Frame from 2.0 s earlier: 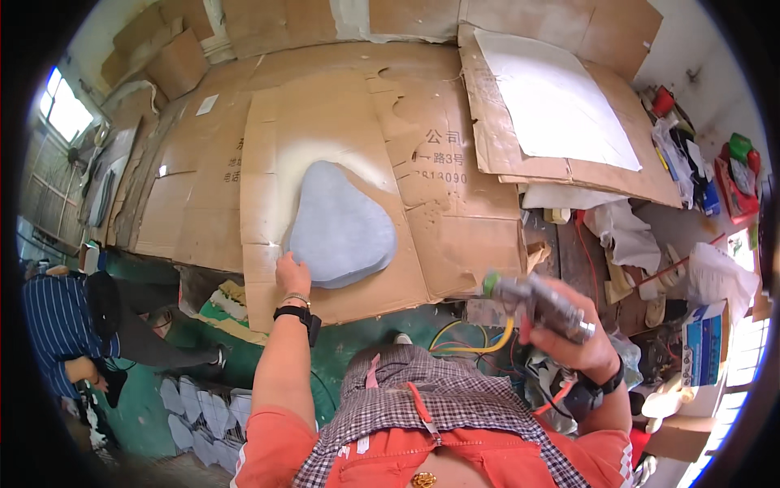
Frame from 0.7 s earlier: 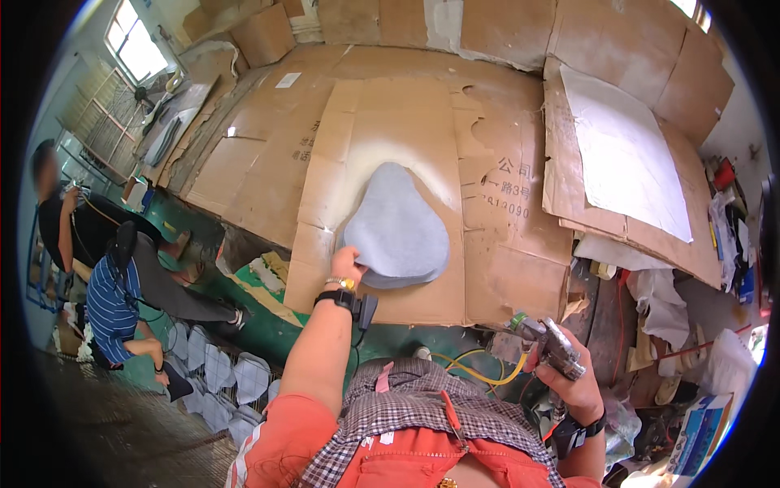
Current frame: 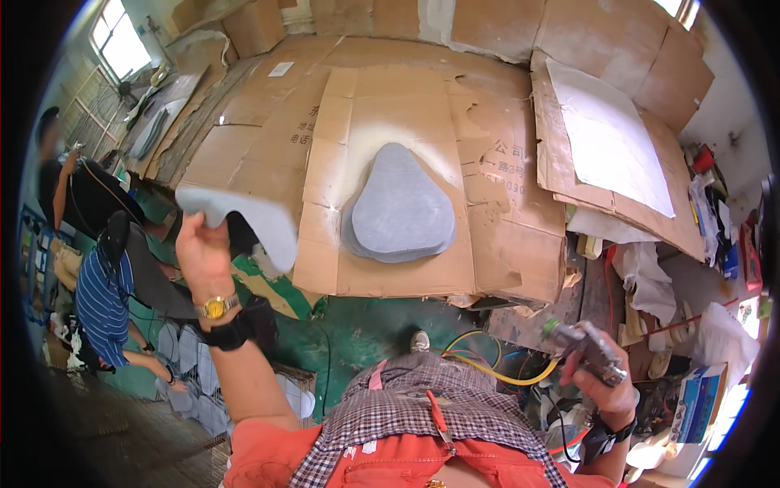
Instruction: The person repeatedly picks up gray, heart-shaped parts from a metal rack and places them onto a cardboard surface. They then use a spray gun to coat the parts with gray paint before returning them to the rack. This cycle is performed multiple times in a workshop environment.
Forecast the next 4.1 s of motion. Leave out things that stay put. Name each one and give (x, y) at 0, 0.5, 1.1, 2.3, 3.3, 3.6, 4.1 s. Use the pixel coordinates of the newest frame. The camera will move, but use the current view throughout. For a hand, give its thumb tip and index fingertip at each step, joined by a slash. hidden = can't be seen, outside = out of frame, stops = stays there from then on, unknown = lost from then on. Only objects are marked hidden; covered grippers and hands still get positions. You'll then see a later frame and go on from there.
metal spray gun: (590, 350) (592, 365) (587, 351) (580, 356) (414, 326) (311, 397) (297, 409)
gray saddle-shaped sheet: (244, 217) (238, 260) (245, 258) (251, 248) (243, 359) (257, 434) (276, 448)
left hand: (200, 214)/(195, 193) (196, 269)/(189, 251) (208, 266)/(198, 248) (215, 253)/(205, 234) (227, 408)/(209, 399) (251, 452)/(239, 448) (314, 466)/(315, 466)
right hand: (574, 375)/(579, 324) (567, 387)/(582, 339) (562, 376)/(576, 325) (572, 377)/(579, 324) (427, 338)/(423, 323) (319, 408)/(319, 400) (304, 419)/(306, 414)

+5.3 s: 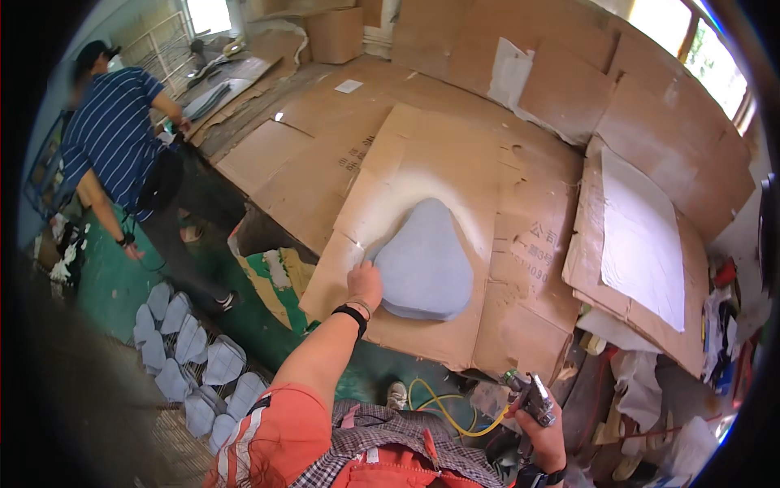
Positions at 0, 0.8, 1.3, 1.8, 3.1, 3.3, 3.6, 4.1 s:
metal spray gun: (534, 398) (389, 368) (328, 405) (337, 403) (555, 401) (572, 396) (553, 440) (569, 419)
gray saddle-shaped sheet: (425, 261) (243, 344) (205, 392) (250, 399) stops
left hand: (377, 278)/(374, 277) (228, 370)/(220, 333) (212, 402)/(202, 393) (287, 424)/(290, 425) (300, 377)/(294, 368) (296, 381)/(291, 372) (297, 372)/(293, 363) (288, 329)/(287, 321)
right hand: (515, 415)/(523, 390) (386, 385)/(384, 377) (332, 422)/(327, 410) (339, 418)/(335, 403) (529, 422)/(545, 377) (547, 414)/(564, 376) (532, 458)/(544, 415) (545, 436)/(560, 403)

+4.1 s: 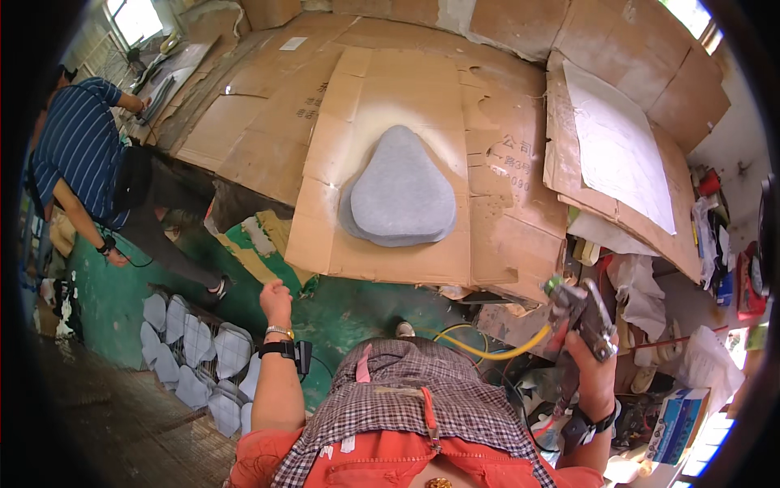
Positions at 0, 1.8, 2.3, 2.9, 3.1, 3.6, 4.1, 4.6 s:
metal spray gun: (587, 316) (590, 316) (584, 311) (569, 335) (577, 291) (585, 349) (603, 300) (599, 291)
gray saddle-shaped sheet: (402, 187) (405, 188) (394, 97) (220, 219) (228, 229) (236, 223) (243, 216) (244, 228)
left hand: (284, 288)/(282, 281) (367, 216)/(363, 201) (356, 104)/(353, 82) (182, 222)/(172, 200) (184, 227)/(173, 204) unknown
right hand: (567, 336)/(573, 301) (579, 342)/(581, 298) (571, 337)/(571, 291) (558, 366)/(557, 313) (556, 320)/(566, 272) (568, 371)/(576, 322) (586, 323)/(586, 295) (580, 325)/(587, 277)

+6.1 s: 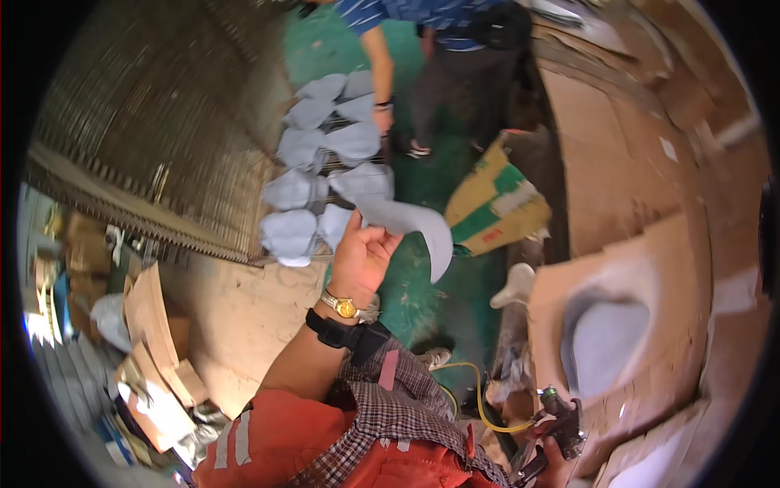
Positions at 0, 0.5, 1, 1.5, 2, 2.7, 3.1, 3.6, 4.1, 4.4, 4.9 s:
metal spray gun: (563, 422) (436, 319) (438, 280) (505, 368) (541, 449) (513, 376) (457, 330) (459, 327) (446, 319) (430, 312) (433, 299)
gray saddle-shaped sheet: (409, 224) (309, 208) (291, 194) stops
gray saddle-shaped sheet: (608, 343) (608, 343) (608, 343) (608, 343) (610, 340) (443, 240) (351, 194) (369, 187) (372, 192) (369, 193) (359, 186)
left hand: (379, 231)/(372, 200) (287, 210)/(291, 206) (311, 213)/(309, 214) (534, 267)/(539, 262) (586, 317)/(590, 312) (429, 269)/(441, 237) (339, 200)/(336, 194) (374, 208)/(377, 208) (359, 203)/(355, 209) (345, 186)/(341, 183) (331, 193)/(330, 197)
right hand: (543, 440)/(547, 428) (443, 318)/(439, 322) (430, 293)/(430, 298) (487, 379)/(507, 360) (527, 453)/(541, 440) (502, 389)/(509, 375) (448, 342)/(452, 336) (448, 335)/(454, 333) (435, 326)/(444, 321) (420, 319)/(428, 312) (421, 309)/(432, 298)

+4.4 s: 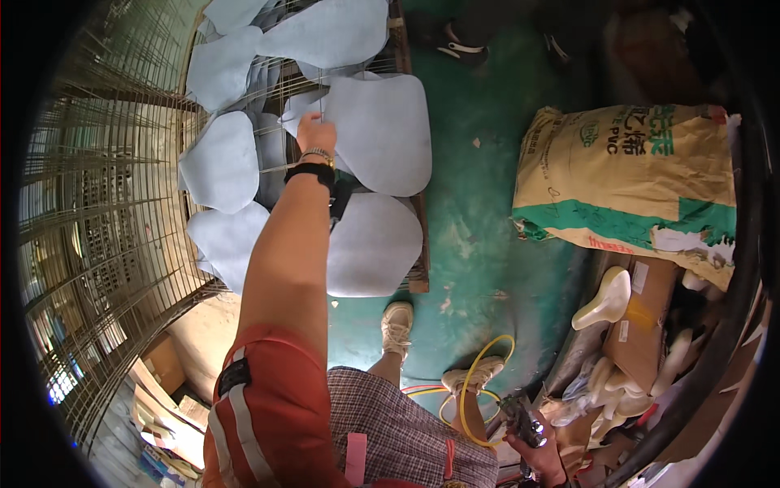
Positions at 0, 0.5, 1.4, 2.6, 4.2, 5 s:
metal spray gun: (523, 420) (536, 413) outside hidden hidden hidden
gray saddle-shaped sheet: (379, 132) (360, 124) stops
left hand: (325, 122)/(316, 116) (299, 142)/(297, 147) (341, 350)/(312, 329) (611, 399)/(610, 380) (677, 410)/(685, 396) (684, 414)/(689, 403)
right hand: (509, 440)/(519, 416) (517, 436)/(532, 405) outside unknown

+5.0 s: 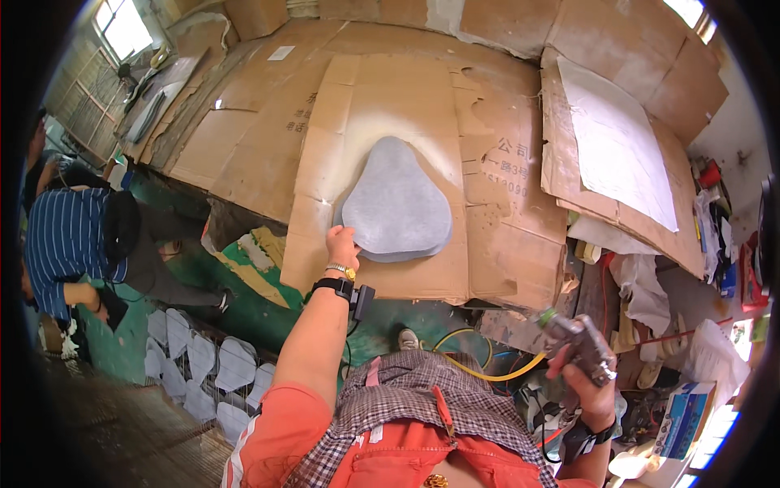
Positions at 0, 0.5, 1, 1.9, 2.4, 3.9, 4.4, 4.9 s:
metal spray gun: (583, 345) (587, 320) (600, 347) (585, 369) (580, 331) (594, 353) (409, 380) (295, 415)
gray saddle-shaped sheet: (396, 203) (400, 175) (222, 170) (208, 252) (223, 264) (220, 287) (237, 385) (253, 444)
left hand: (351, 229)/(347, 224) (369, 182)/(367, 164) (185, 200)/(178, 182) (170, 265)/(162, 252) (184, 270)/(175, 255) (184, 303)/(172, 290) (234, 413)/(220, 410) (256, 460)/(251, 457)
right hand: (569, 369)/(576, 322) (573, 344)/(576, 306) (583, 371)/(596, 321) (565, 389)/(579, 347) (566, 355)/(565, 337) (582, 377)/(584, 333) (412, 410)/(409, 354) (304, 427)/(301, 417)

